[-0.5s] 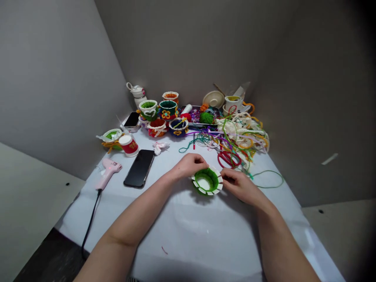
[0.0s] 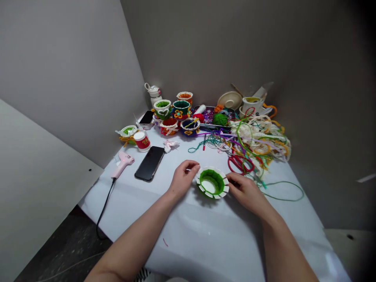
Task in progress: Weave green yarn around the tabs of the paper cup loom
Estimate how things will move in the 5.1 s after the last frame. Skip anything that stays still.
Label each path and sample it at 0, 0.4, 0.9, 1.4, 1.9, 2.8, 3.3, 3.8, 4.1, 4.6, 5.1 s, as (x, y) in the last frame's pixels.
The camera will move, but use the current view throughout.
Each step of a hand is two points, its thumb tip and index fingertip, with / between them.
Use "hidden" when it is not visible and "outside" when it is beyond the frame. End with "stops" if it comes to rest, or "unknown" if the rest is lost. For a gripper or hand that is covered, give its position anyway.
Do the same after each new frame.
left hand: (198, 166)/(199, 167) (187, 168)/(187, 163) (158, 169)/(148, 169) (144, 162)/(149, 158) (151, 165)/(146, 158) unknown

